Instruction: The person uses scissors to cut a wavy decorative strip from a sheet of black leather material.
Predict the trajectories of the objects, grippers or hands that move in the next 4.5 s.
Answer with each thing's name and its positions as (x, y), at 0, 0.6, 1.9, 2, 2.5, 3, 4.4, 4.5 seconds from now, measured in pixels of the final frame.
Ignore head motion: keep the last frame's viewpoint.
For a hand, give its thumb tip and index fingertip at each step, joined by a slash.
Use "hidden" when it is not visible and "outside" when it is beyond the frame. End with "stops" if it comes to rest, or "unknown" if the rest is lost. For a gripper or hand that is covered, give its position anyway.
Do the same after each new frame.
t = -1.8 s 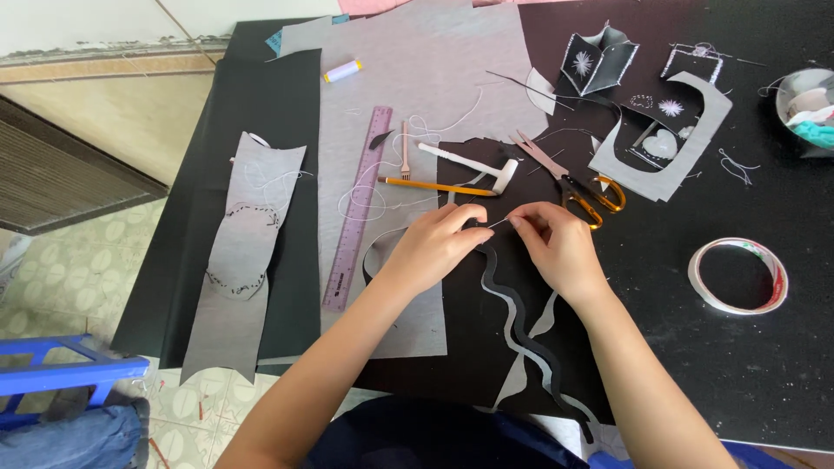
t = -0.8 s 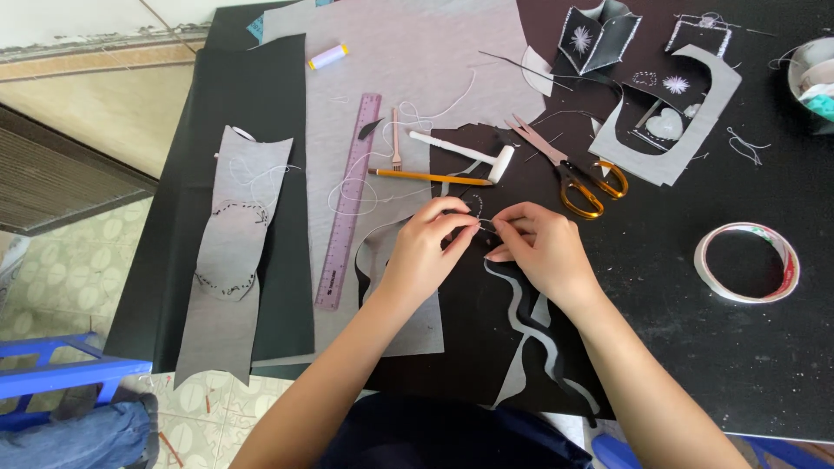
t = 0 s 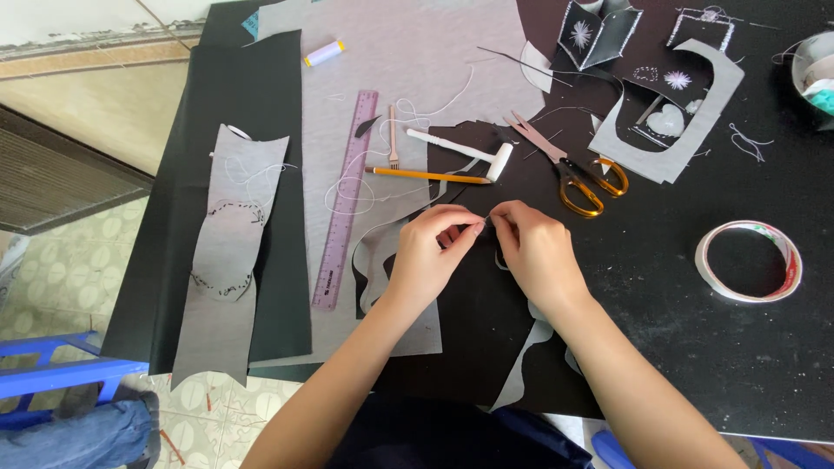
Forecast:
short white sewing thread: (487, 219) (481, 225) (479, 226) (478, 226) (478, 227) (476, 225) stops
left hand: (477, 227)/(480, 221) (473, 224)/(470, 220) (475, 228)/(476, 219) (474, 228)/(475, 219) (474, 227)/(474, 220) (471, 230)/(472, 220) (462, 231)/(463, 221) (461, 229)/(463, 221)
right hand: (501, 220)/(495, 216) (498, 228)/(493, 223) (490, 227)/(483, 222) stops

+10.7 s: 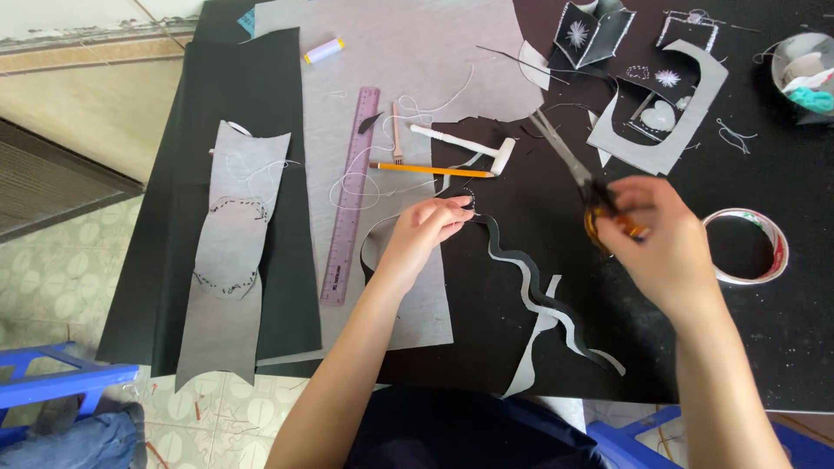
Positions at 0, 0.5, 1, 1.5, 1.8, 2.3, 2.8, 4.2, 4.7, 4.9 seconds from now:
scissors with orange and black handles: (589, 185) (535, 277) (531, 283) (596, 235) (602, 227) (557, 279) (551, 287) (584, 212) stops
short white sewing thread: (474, 212) (479, 216) (481, 216) (482, 218) (483, 223) (483, 229) (483, 229) (478, 219) (483, 217) (487, 216)
left hand: (458, 211)/(472, 217) (449, 211)/(457, 218) (447, 210)/(455, 216) (451, 216)/(460, 220) (473, 236)/(476, 241) (483, 258)/(481, 260) (483, 257)/(481, 260) (471, 224)/(475, 217) (480, 241)/(480, 231) (471, 225)/(476, 218)
right hand: (602, 224)/(613, 192) (563, 294)/(555, 318) (553, 307)/(555, 329) (607, 268)/(617, 236) (611, 262)/(622, 226) (574, 302)/(557, 285) (568, 311)/(550, 295) (554, 233)/(553, 227) (499, 218)/(497, 231) (506, 217)/(505, 218)

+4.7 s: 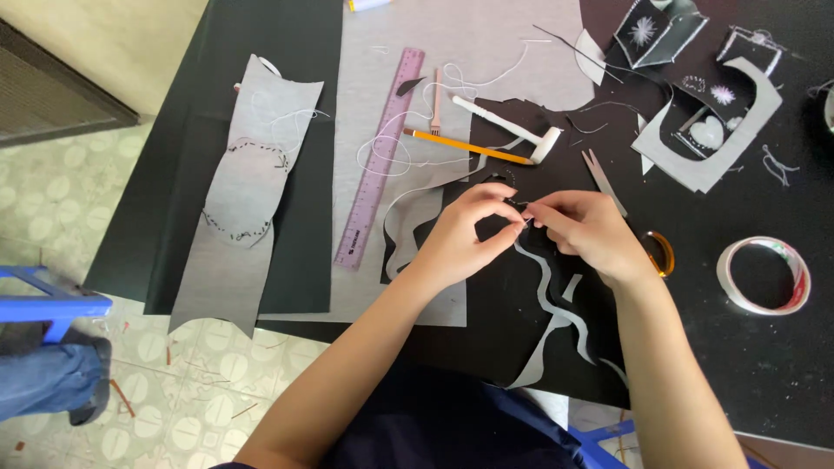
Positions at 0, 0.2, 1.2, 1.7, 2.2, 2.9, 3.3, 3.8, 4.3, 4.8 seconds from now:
short white sewing thread: (521, 205) (525, 205) (537, 184) (541, 185) (536, 183) (528, 197) stops
left hand: (517, 228)/(519, 218) (509, 211)/(514, 204) (511, 189)/(524, 198) (516, 195)/(535, 195) (519, 190)/(526, 188) (518, 194)/(518, 193) stops
right hand: (537, 208)/(531, 221) (544, 208)/(540, 210) (553, 180)/(545, 177) (554, 178)/(550, 178) (548, 178)/(549, 180) (537, 199)/(536, 195) stops

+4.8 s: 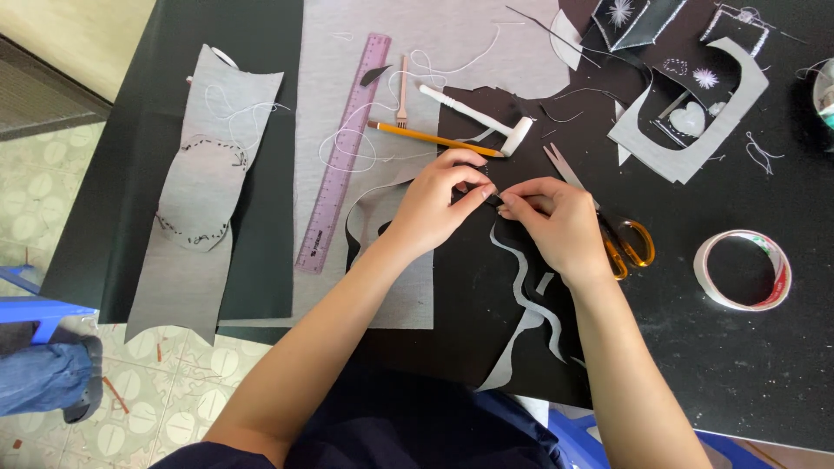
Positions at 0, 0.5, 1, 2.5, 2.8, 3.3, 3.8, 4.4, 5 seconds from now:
right hand: (506, 197)/(506, 194) (506, 192)/(506, 189) (506, 193)/(504, 190) (508, 186)/(509, 176) (498, 192)/(506, 177) (503, 189)/(498, 182) stops

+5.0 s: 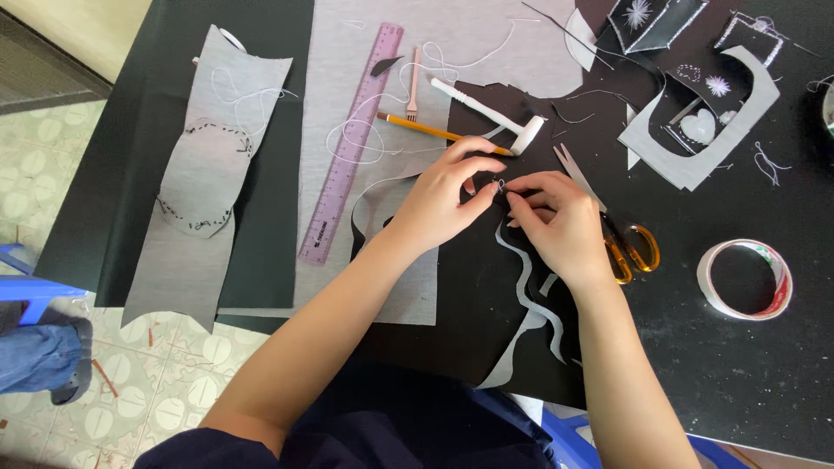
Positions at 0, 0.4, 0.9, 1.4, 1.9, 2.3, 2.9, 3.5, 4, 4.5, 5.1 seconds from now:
left hand: (493, 185)/(503, 171) (496, 187)/(495, 180) (494, 184)/(492, 181) (496, 189)/(497, 182) (503, 180)/(496, 162) (491, 188)/(490, 185) stops

